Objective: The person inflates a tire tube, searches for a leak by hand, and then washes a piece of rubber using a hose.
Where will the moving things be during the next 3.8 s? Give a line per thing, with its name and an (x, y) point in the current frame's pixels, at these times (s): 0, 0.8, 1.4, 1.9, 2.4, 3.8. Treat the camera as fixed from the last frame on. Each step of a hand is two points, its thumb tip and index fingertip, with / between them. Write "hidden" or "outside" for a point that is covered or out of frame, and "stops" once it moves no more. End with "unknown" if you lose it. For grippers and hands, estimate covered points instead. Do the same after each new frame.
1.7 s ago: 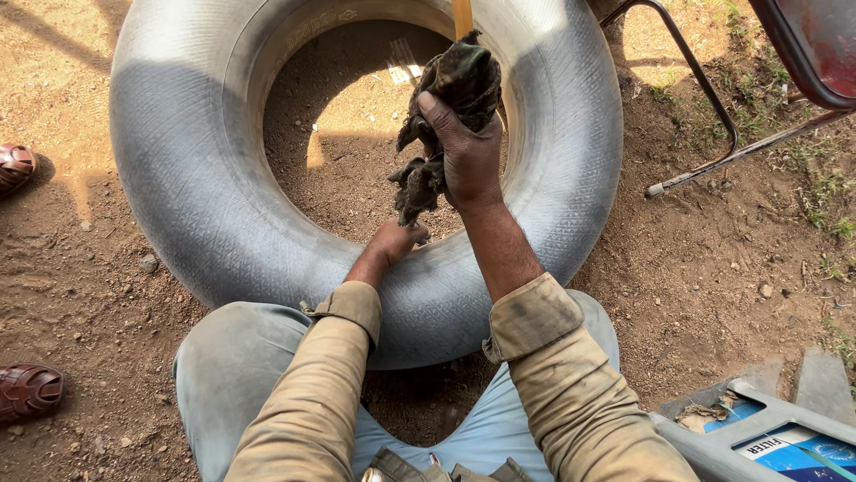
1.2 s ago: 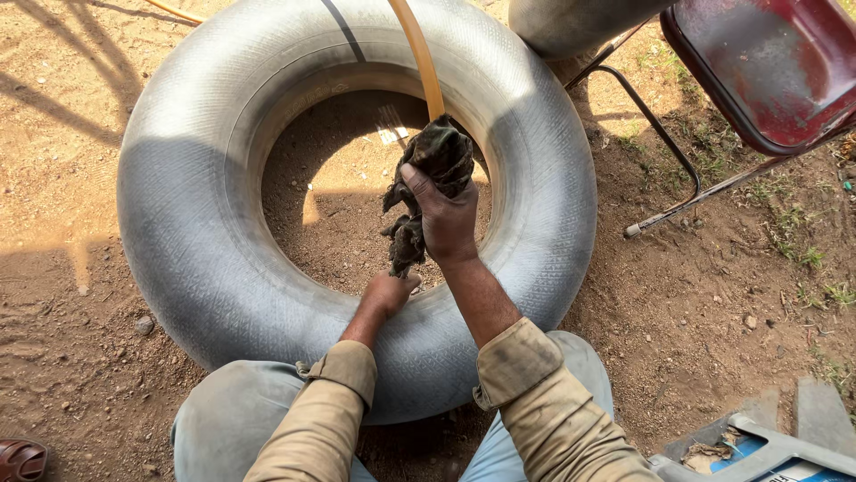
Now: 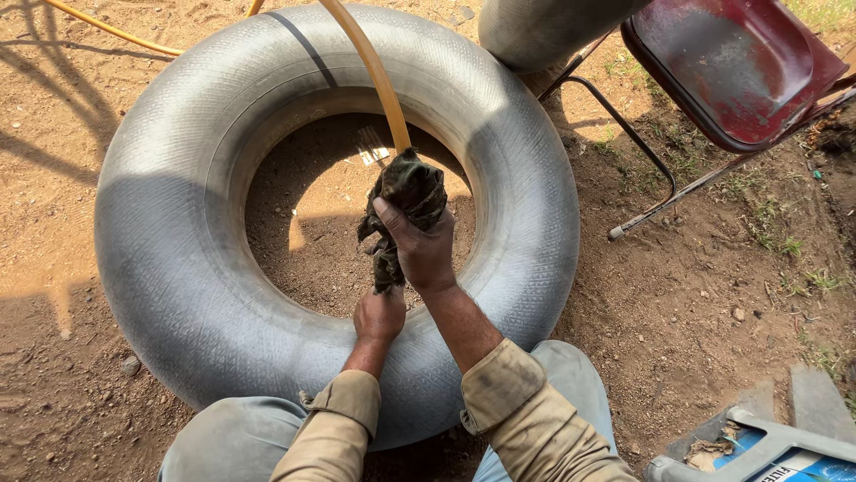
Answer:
dark dirty rag: (405, 198) (387, 209) (389, 212) (398, 206) stops
yellow air hose with metal nozzle: (380, 78) (363, 98) (368, 100) (394, 109) (402, 112) (391, 119)
left hand: (398, 282)/(391, 296) (387, 284)/(383, 282) (388, 285)/(384, 292) (391, 284)/(384, 297) (403, 289)/(389, 288) (377, 312)/(362, 313)
right hand: (380, 206)/(385, 201) (363, 227)/(366, 214) (361, 221)/(366, 217) (376, 212)/(379, 214) (384, 212)/(386, 208) (377, 210)/(378, 209)

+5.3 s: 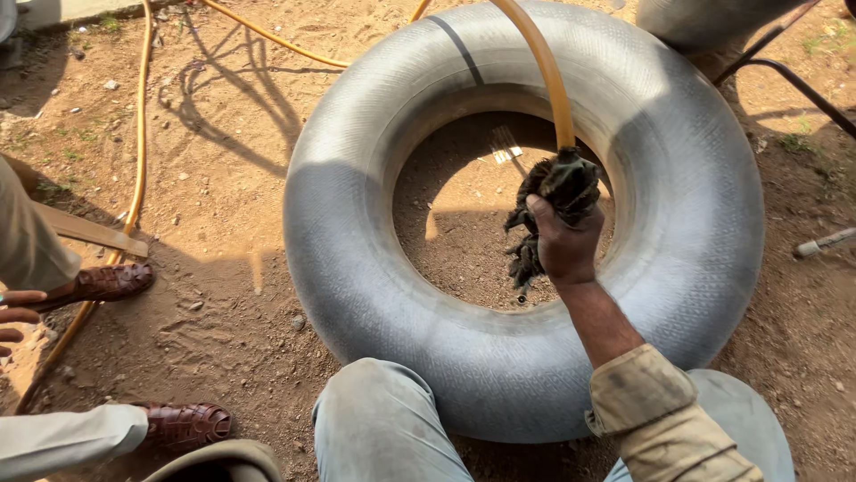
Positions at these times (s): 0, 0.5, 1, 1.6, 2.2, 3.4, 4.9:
dark dirty rag: (558, 194) (555, 184) (558, 186) (556, 169) (555, 159) stops
yellow air hose with metal nozzle: (550, 72) (558, 104) (564, 114) (557, 63) (558, 57) (561, 82) hidden
left hand: (31, 275)/(23, 262) (131, 250)/(115, 234) unknown
right hand: (528, 194)/(531, 186) (533, 190)/(537, 186) (530, 192)/(533, 188) (531, 178)/(537, 172) (531, 168)/(534, 164) (529, 167)/(533, 161) (527, 162)/(532, 161)

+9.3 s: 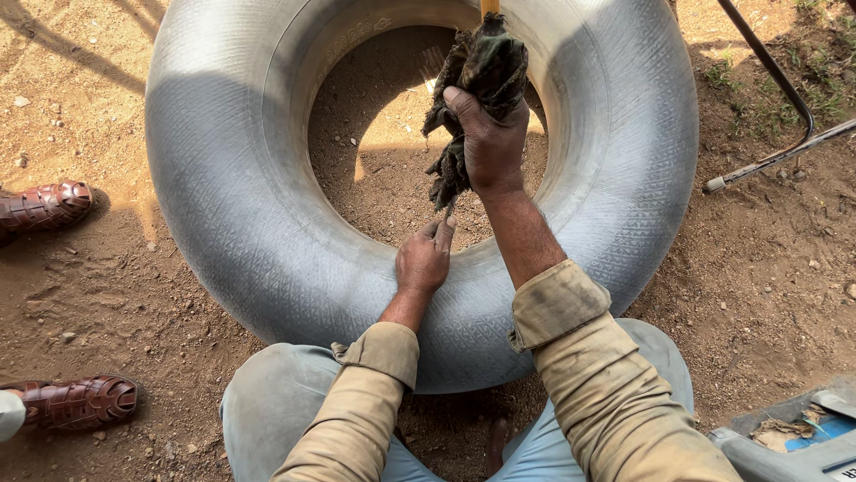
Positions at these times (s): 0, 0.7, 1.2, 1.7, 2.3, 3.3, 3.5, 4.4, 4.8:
dark dirty rag: (481, 80) (484, 79) (488, 80) (488, 81) (487, 82) (496, 92) (497, 89) (494, 92) (489, 91)
yellow air hose with metal nozzle: (490, 7) (495, 7) (497, 6) (498, 9) (497, 9) outside outside outside outside
right hand: (452, 94)/(457, 91) (455, 93)/(461, 88) (457, 93)/(464, 87) (457, 94)/(464, 88) (457, 94)/(464, 90) (467, 99)/(472, 91) (469, 100)/(474, 91) (465, 102)/(474, 95) (461, 103)/(468, 94)

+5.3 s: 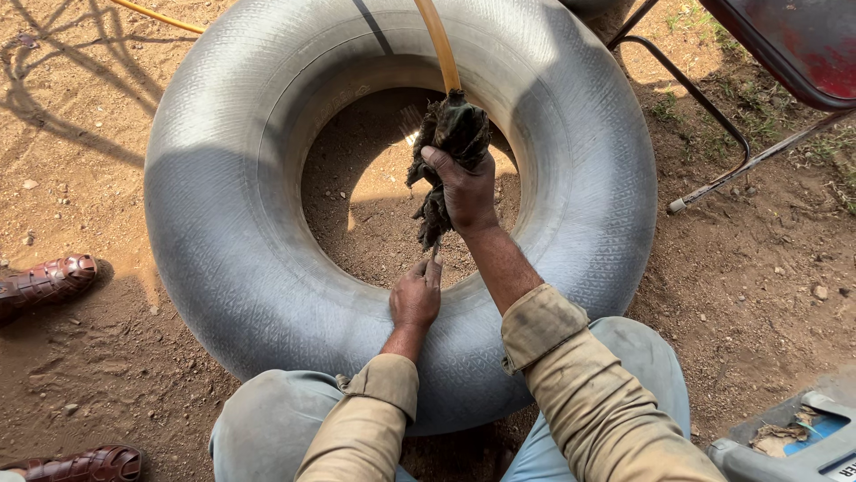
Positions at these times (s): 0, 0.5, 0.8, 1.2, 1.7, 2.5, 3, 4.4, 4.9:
yellow air hose with metal nozzle: (441, 46) (442, 50) (440, 50) (441, 52) (442, 56) (439, 68) (440, 67) (433, 45) (440, 47)

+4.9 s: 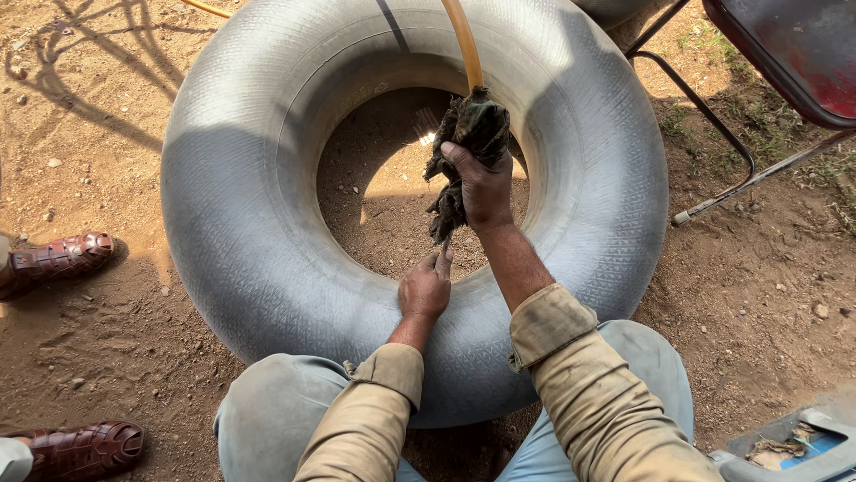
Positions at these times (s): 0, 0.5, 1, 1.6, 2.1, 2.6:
dark dirty rag: (472, 137) (475, 139) (476, 136) (482, 138) (463, 117) (449, 276)
yellow air hose with metal nozzle: (467, 44) (468, 22) (460, 13) (479, 47) (456, 49) (184, 271)
left hand: (448, 251)/(442, 259) (452, 249)/(444, 254) (454, 250)/(445, 252) (455, 249)/(443, 250) (463, 244)/(449, 238) (259, 302)/(279, 312)
right hand: (448, 149)/(454, 140) (453, 147)/(459, 136) (451, 149)/(455, 140) (456, 149)/(462, 141) (445, 127)/(448, 122) (446, 292)/(453, 262)

